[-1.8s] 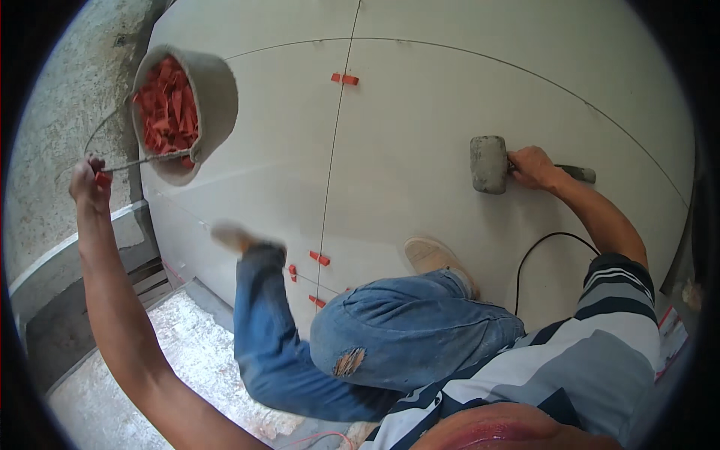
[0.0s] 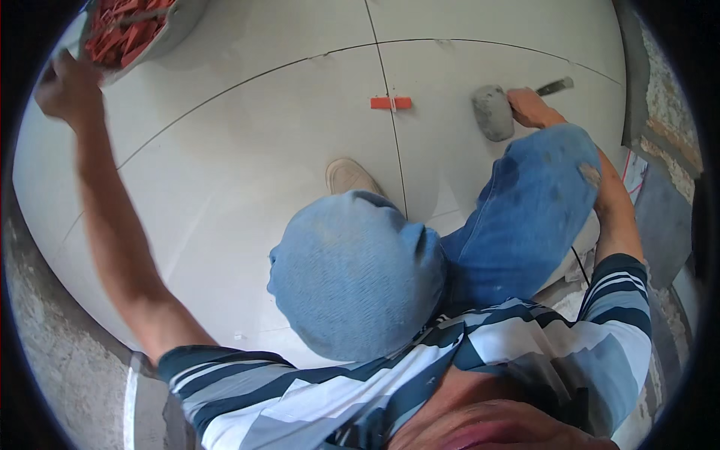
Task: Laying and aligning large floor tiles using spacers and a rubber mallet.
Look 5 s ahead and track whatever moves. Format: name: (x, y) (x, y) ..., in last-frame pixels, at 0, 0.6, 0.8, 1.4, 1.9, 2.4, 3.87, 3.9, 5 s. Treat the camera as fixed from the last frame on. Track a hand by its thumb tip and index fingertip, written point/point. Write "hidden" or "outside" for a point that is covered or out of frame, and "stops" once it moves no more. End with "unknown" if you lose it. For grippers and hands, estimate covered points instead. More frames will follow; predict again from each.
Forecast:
grey bucket of red wedges: (135, 28) (105, 57) stops
rubber mallet: (505, 108) (477, 93) (474, 94) (475, 93) (479, 94) (479, 92) (481, 90) (481, 90) (475, 93)
left hand: (85, 49)/(85, 55) (370, 97)/(371, 67) (375, 89)/(368, 53) (372, 92)/(362, 57) (365, 72)/(352, 40) (327, 101)/(318, 70) (351, 54)/(351, 17) (350, 52)/(349, 16) (336, 154)/(332, 137)
right hand: (510, 106)/(510, 105) (482, 98)/(478, 94) (476, 97)/(473, 95) (478, 95)/(473, 92) (484, 95)/(484, 91) (485, 94)/(483, 92) (484, 97)/(478, 95) (483, 98)/(478, 96) (476, 93)/(478, 90)

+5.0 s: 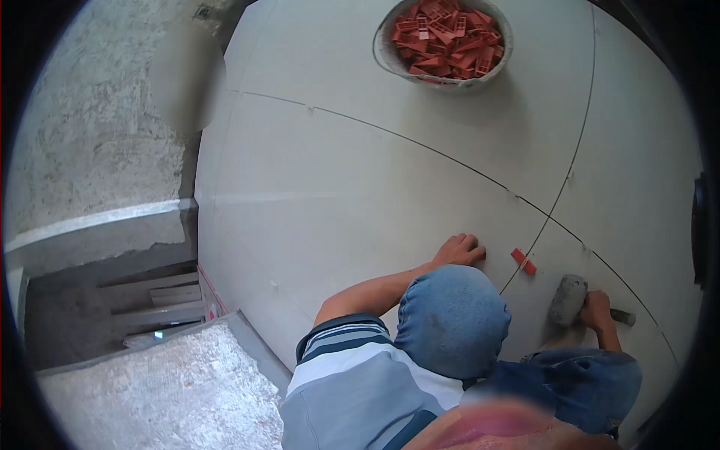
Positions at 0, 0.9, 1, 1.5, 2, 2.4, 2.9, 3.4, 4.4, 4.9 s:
red tile wedge: hidden (507, 201) (508, 200) (510, 202) (511, 205) (511, 205) (515, 196) (516, 189) stops
left hand: (476, 262)/(483, 252) (500, 205)/(498, 192) (505, 203)/(501, 190) (512, 200)/(511, 196) (498, 208)/(502, 182) (497, 208)/(509, 184) (500, 207)/(515, 187) (502, 204)/(511, 190) (500, 167)/(505, 149) (467, 50)/(451, 40)
right hand: (580, 306)/(584, 306) (584, 309)/(583, 305) (584, 309)/(582, 305) (583, 308)/(582, 305) (585, 299)/(591, 281) (504, 220)/(515, 183) (506, 214)/(520, 189) (513, 209)/(515, 200) (578, 309)/(589, 300) (581, 312)/(594, 302)

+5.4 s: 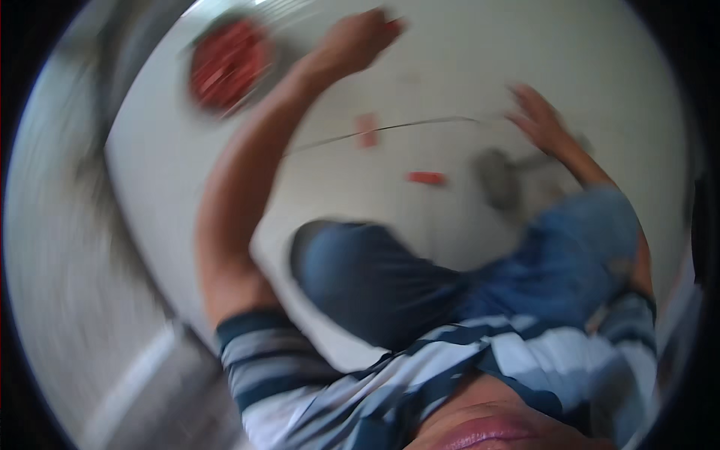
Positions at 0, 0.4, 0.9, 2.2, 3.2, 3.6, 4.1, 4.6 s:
red tile wedge: (396, 26) (581, 140) (608, 137) (609, 121) (608, 129) (612, 128) stops
left hand: (395, 30)/(378, 35) (574, 136)/(562, 137) (531, 111)/(538, 82) (534, 112)/(537, 82) (541, 123)/(548, 90) (558, 108)/(563, 84) (213, 53)/(196, 51) (219, 83)/(213, 95)
right hand: (512, 116)/(512, 90) (568, 146)/(578, 136) (602, 142)/(608, 136) (603, 132)/(607, 125) (611, 134)/(609, 138) (623, 129)/(623, 140) (525, 156)/(526, 148) (520, 147)/(521, 143)

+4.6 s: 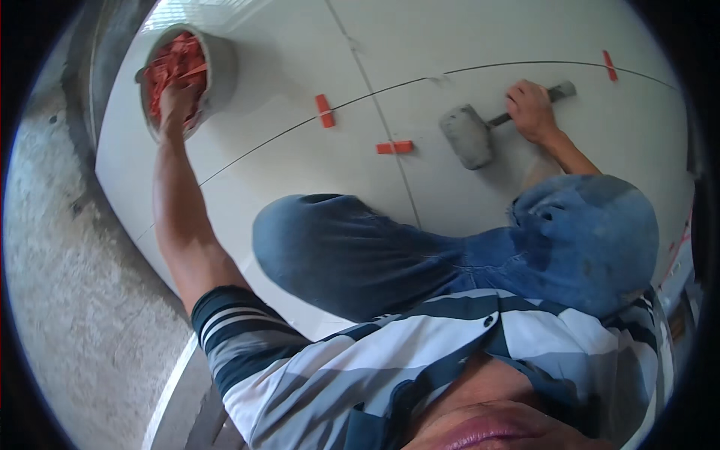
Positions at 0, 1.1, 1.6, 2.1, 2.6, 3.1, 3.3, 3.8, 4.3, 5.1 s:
rubber mallet: (485, 128) (554, 131) (562, 132) (562, 132) (562, 132) (562, 132) (562, 132) (562, 132) (562, 132) (544, 124)
red tile wedge: hidden (448, 106) (452, 115) (452, 93) (447, 86) (455, 77) (451, 74) (444, 68) (442, 66) (444, 72)
left hand: (196, 83)/(193, 94) (428, 92)/(419, 98) (443, 125)/(437, 114) (444, 100)/(444, 113) (440, 100)/(432, 99) (443, 89)/(431, 79) (449, 108)/(438, 83) (434, 98)/(422, 80) (428, 93)/(420, 83) (205, 79)/(191, 78)
right hand: (510, 100)/(512, 96) (586, 146)/(592, 144) (463, 128)/(461, 113) (451, 117)/(454, 100) (449, 109)/(447, 100) (458, 95)/(452, 83) (446, 93)/(438, 75) (442, 92)/(438, 79) (436, 91)/(439, 85) (569, 152)/(574, 138)

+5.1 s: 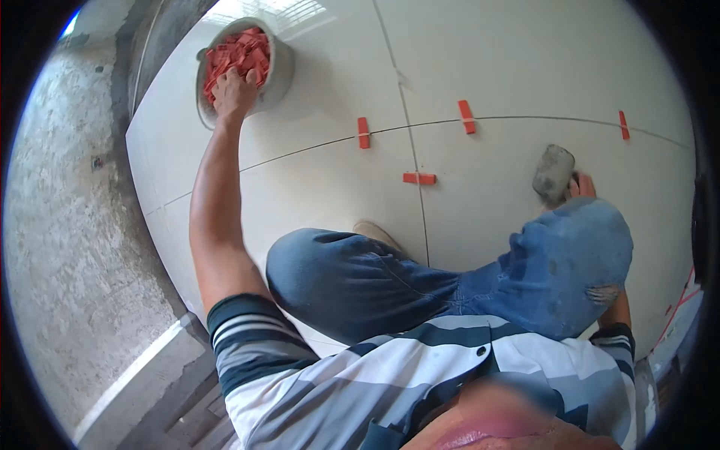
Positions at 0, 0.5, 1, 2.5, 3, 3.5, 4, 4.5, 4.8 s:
red tile wedge: hidden hidden hidden outside (424, 67) (415, 71) (399, 75) (408, 76) (413, 71)
left hand: (259, 74)/(246, 69) (257, 82)/(243, 75) (247, 76)/(236, 84) (409, 53)/(403, 28) (396, 43)/(391, 23) (418, 116)/(398, 63) (427, 116)/(392, 65) (374, 88)/(352, 63) (378, 81)/(359, 55)
right hand: (578, 208)/(584, 194) (578, 192)/(578, 185) (582, 193)/(582, 186) outside (451, 74)/(430, 71) (421, 77)/(423, 67) (400, 68)/(427, 58) (414, 68)/(436, 60) (417, 77)/(428, 72)

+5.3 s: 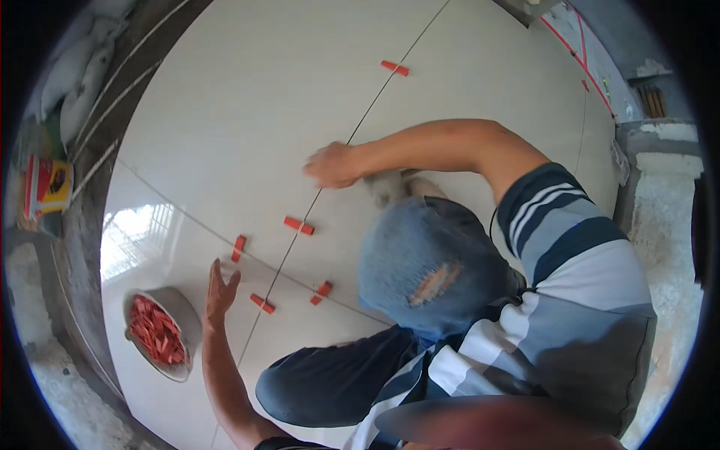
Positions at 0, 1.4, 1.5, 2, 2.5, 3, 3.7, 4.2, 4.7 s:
red tile wedge: hidden hidden hidden hidden hidden hidden (478, 76) (481, 24) (462, 2)
left hand: (237, 269)/(217, 254) (161, 317)/(153, 318) (163, 314)/(156, 315) (175, 318)/(171, 326) (162, 324)/(153, 334) (169, 213)/(172, 217) (347, 62)/(341, 59) (353, 34)/(347, 21) (344, 21)/(341, 10)
right hand: (321, 184)/(318, 170) (421, 176)/(421, 162) (422, 175)/(422, 162) (426, 173)/(424, 159) (419, 181)/(420, 166) (357, 134)/(349, 119) (483, 76)/(483, 74) (485, 23)/(492, 29) outside/(469, 1)

